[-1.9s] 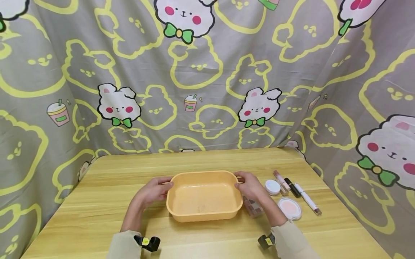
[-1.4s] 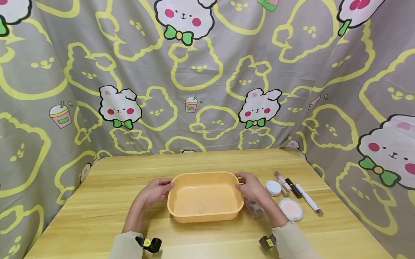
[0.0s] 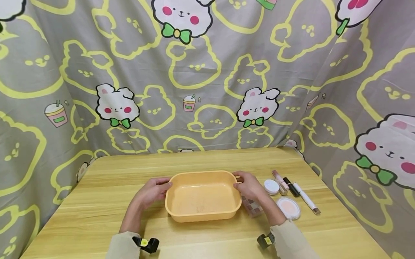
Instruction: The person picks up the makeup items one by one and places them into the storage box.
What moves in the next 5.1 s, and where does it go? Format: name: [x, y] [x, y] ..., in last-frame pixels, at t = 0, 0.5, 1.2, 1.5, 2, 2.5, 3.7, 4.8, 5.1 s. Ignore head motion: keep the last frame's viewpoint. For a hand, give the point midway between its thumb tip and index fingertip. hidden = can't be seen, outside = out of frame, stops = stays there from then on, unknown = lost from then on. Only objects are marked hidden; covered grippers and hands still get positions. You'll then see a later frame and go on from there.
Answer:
right hand: [233, 180] [241, 175] [252, 178] [252, 182] [250, 189] [250, 194] [250, 195] [252, 205] [253, 205]

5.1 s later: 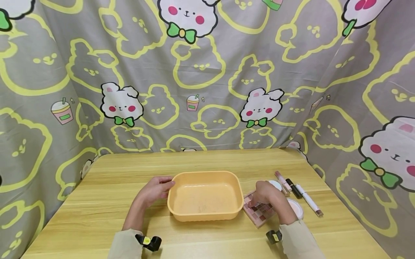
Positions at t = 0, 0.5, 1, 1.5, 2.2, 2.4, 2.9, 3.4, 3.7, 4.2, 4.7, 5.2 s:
pink eyeshadow palette: [260, 208] [260, 207] [260, 202] [258, 197] [259, 192] [258, 191] [257, 189] [258, 188] [258, 186] [258, 183] [258, 180] [259, 175]
right hand: [255, 205] [255, 203] [258, 193] [258, 185] [262, 179] [261, 178] [263, 178] [264, 175] [263, 174] [264, 172] [265, 169] [266, 164]

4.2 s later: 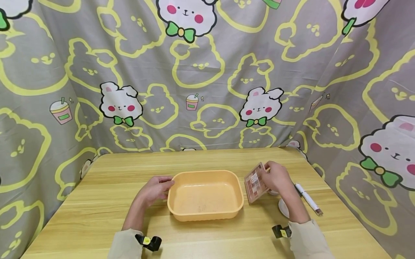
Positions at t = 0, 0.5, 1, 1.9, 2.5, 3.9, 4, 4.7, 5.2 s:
pink eyeshadow palette: [257, 183] [258, 180] [258, 174] [248, 172] [232, 180] [215, 191] [215, 191] [211, 192] [204, 193]
right hand: [264, 171] [264, 168] [266, 164] [256, 163] [237, 171] [220, 183] [219, 183] [217, 182] [211, 184]

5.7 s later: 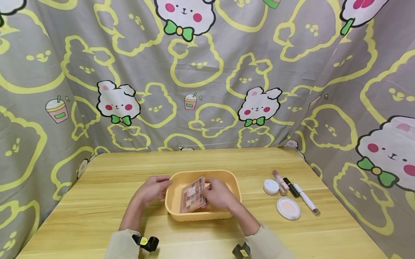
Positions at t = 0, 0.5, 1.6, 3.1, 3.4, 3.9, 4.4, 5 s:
right hand: [202, 188] [200, 189] [203, 194] [203, 198] [203, 198] [205, 194] [210, 187] [223, 177]

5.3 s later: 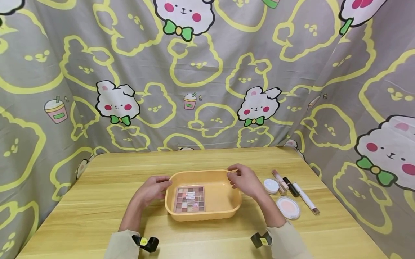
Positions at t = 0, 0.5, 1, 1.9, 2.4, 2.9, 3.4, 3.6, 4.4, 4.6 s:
right hand: [228, 172] [238, 169] [249, 169] [268, 173] [276, 181] [282, 187] [282, 193] [282, 194] [282, 200] [282, 200]

